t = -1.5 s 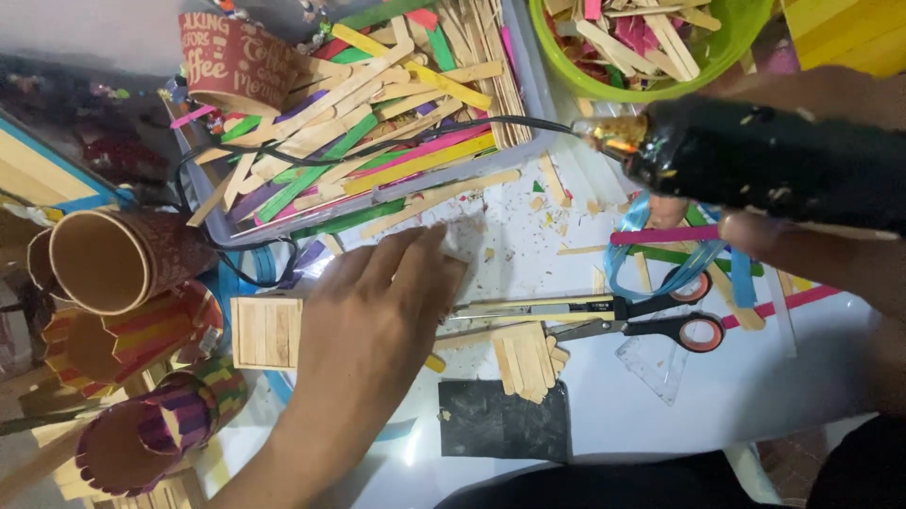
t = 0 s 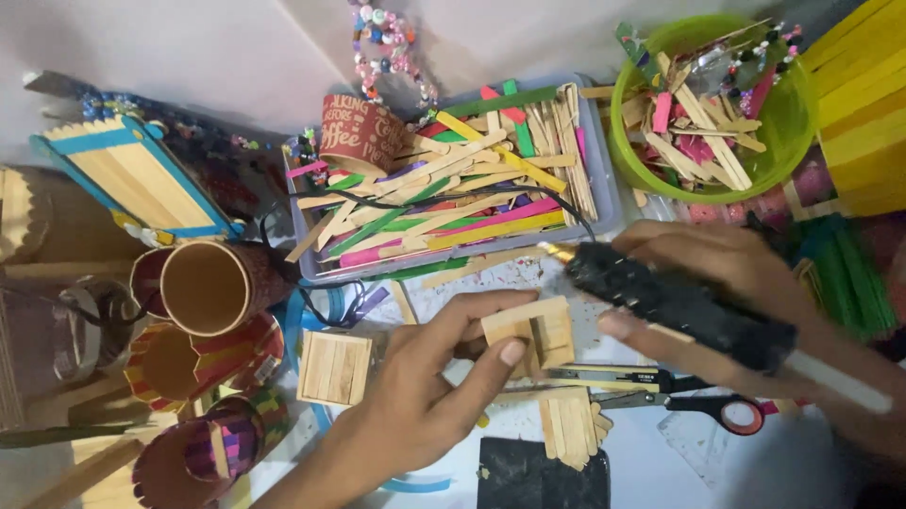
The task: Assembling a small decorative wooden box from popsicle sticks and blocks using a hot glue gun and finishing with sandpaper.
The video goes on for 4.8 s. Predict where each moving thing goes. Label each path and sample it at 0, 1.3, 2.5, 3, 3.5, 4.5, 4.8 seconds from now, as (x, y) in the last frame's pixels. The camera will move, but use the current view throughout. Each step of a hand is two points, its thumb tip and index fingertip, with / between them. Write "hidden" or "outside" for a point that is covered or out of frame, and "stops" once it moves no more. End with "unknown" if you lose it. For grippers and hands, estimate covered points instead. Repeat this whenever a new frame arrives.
black hot glue gun: (672, 304) (683, 362) (700, 387) (693, 384) (694, 386) (683, 378) (666, 355)
open popsicle-stick box: (531, 336) (523, 325) (534, 359) (534, 358) (535, 360) (531, 348) (527, 340)
left hand: (514, 345)/(532, 293) (506, 338)/(517, 282) (523, 378)/(506, 362) (526, 375)/(506, 362) (528, 382)/(513, 360) (527, 365)/(507, 357) (521, 355)/(511, 339)
right hand: (607, 329)/(604, 275) (647, 298)/(613, 301) (661, 432)/(625, 363) (646, 424)/(633, 363) (652, 424)/(633, 366) (650, 420)/(632, 341) (632, 405)/(632, 332)

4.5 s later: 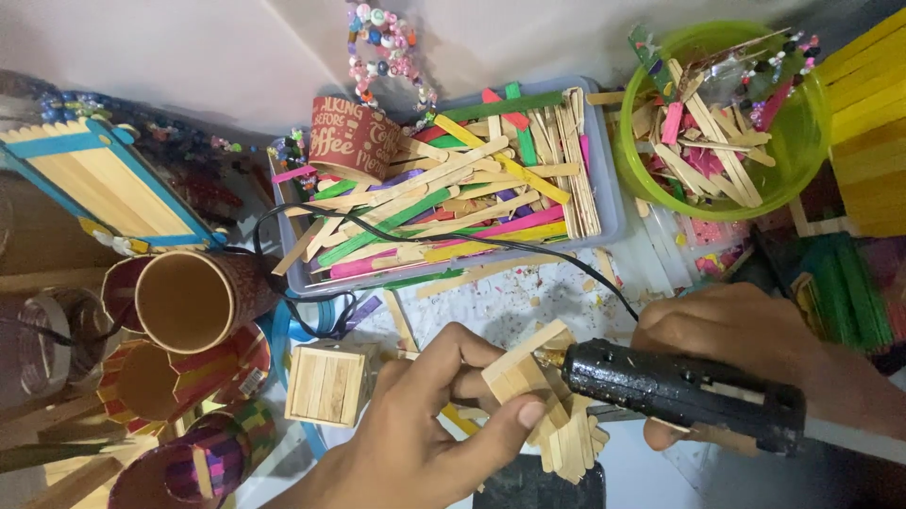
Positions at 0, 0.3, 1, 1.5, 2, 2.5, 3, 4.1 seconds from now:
black hot glue gun: (679, 393) (667, 376) (660, 363) stops
open popsicle-stick box: (532, 370) (528, 362) (525, 354) stops
left hand: (533, 400)/(510, 386) (526, 388)/(513, 365) (527, 377)/(503, 362) (526, 384)/(507, 358) (526, 382)/(504, 361) (529, 388)/(503, 364) (537, 396)/(503, 366) (532, 389)/(491, 367)
right hand: (646, 435)/(628, 354) (633, 428)/(631, 349) (628, 411)/(629, 343) (624, 405)/(629, 348) (623, 411)/(629, 349) (621, 405)/(629, 343) (617, 409)/(631, 344) (622, 397)/(632, 344)

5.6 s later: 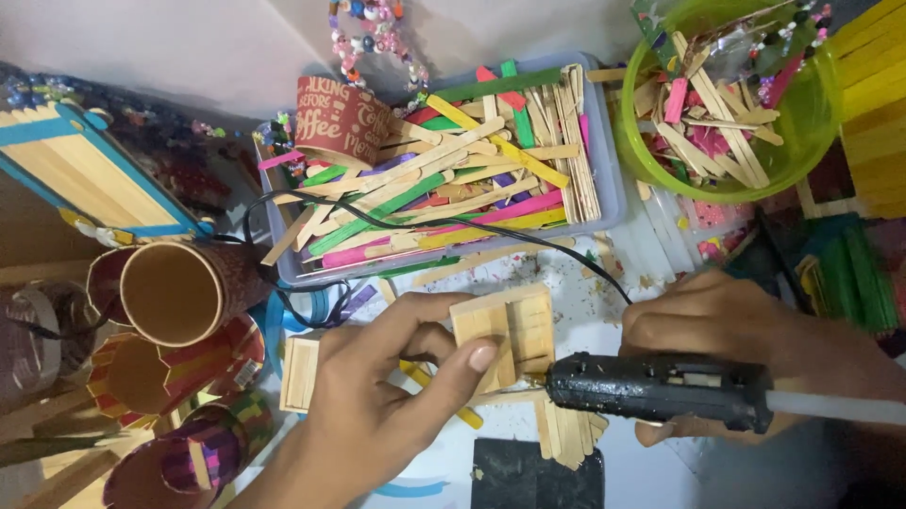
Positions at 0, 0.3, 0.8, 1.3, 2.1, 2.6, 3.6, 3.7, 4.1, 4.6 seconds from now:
right hand: (651, 439)/(617, 370) (662, 438)/(615, 375) (644, 448)/(616, 381) (656, 441)/(613, 374) (635, 442)/(628, 385) (658, 429)/(635, 370) (648, 435)/(633, 371) (646, 433)/(632, 372) (650, 423)/(639, 365) (645, 428)/(639, 370)

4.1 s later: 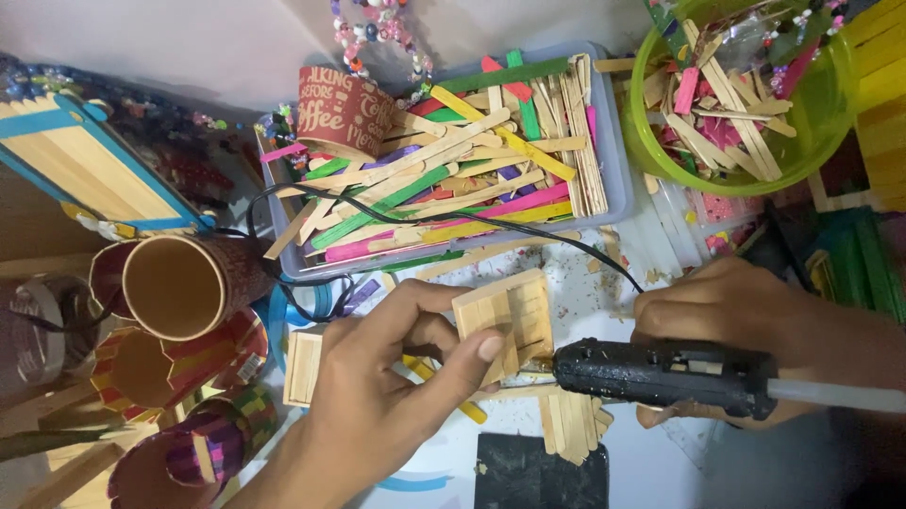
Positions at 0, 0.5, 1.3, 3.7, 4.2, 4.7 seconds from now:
black hot glue gun: (661, 375) (663, 377) (662, 371) (605, 327) stops
open popsicle-stick box: (504, 324) (504, 322) (501, 316) (516, 356) (501, 353) (513, 349)
left hand: (489, 341)/(472, 317) (489, 340)/(469, 315) (490, 334)/(466, 313) (483, 337)/(508, 275) (469, 333)/(492, 276) (483, 332)/(502, 278)

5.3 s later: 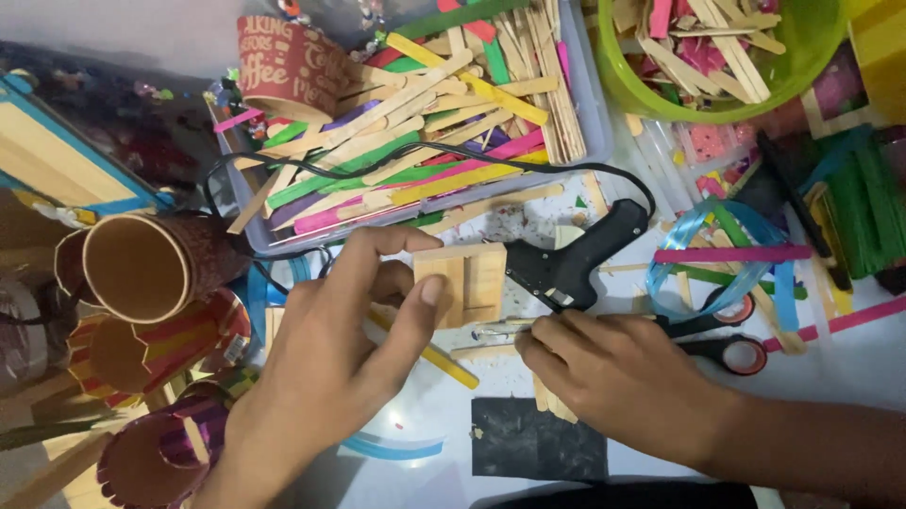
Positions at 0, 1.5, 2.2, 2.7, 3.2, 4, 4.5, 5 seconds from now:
open popsicle-stick box: (462, 284) (450, 259) (504, 272) (515, 276) (516, 274) (520, 279) (528, 292) (526, 306)
plain narrow popsicle stick: (503, 349) (520, 408) (578, 289) (571, 276) (568, 280) (566, 283) (576, 295) (576, 304)
left hand: (434, 286)/(426, 252) (436, 284)/(421, 240) (485, 313)/(473, 244) (493, 312)/(482, 257) (489, 305)/(484, 256) (481, 305)/(489, 260) (489, 322)/(495, 290) (496, 327)/(495, 301)
right hand: (553, 352)/(530, 346) (568, 406)/(548, 384) (609, 297)/(601, 246) (596, 292)/(603, 253) (586, 293)/(598, 264) (575, 297)/(589, 261) (585, 309)/(565, 246) (584, 317)/(560, 250)

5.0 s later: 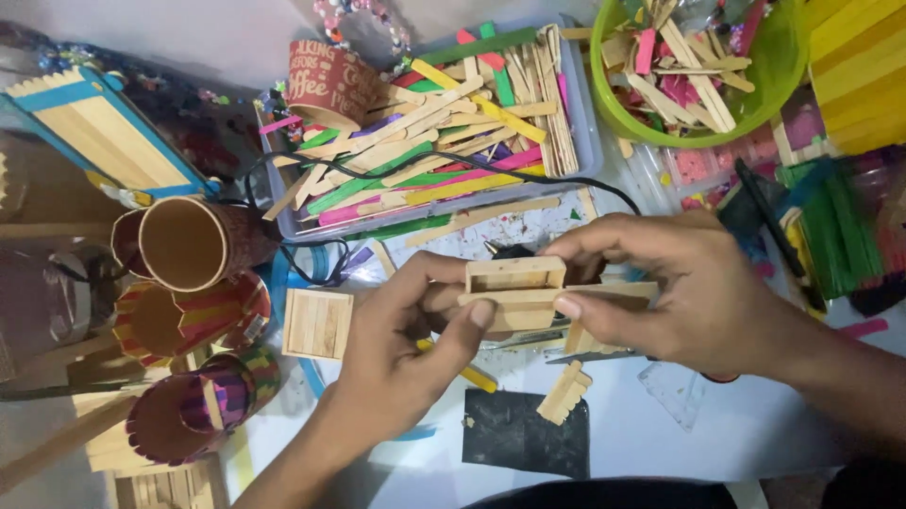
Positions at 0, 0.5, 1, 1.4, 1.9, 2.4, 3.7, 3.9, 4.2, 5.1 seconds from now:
open popsicle-stick box: (514, 293) (499, 279) (506, 281) (500, 300) (504, 303) (505, 316) (506, 308) (508, 309) (501, 308) (497, 321)
plain narrow popsicle stick: (558, 294) (542, 281) (551, 280) (537, 299) (544, 298) (543, 314) (543, 307) (543, 309) (542, 308) (530, 326)
left hand: (486, 306)/(487, 287) (475, 285)/(483, 269) (481, 291)/(487, 271) (477, 317)/(479, 286) (481, 329)/(485, 291) (482, 330)/(486, 293) (477, 316)/(495, 298) (478, 320)/(492, 298) (470, 315)/(488, 293) (490, 334)/(491, 305)
right hand: (564, 305)/(547, 248) (545, 298)/(528, 246) (554, 298)/(533, 247) (532, 305)/(512, 281) (535, 306)/(519, 272) (537, 321)/(519, 284) (537, 313)/(550, 302) (545, 316)/(542, 305) (546, 315)/(529, 295) (537, 324)/(541, 321)

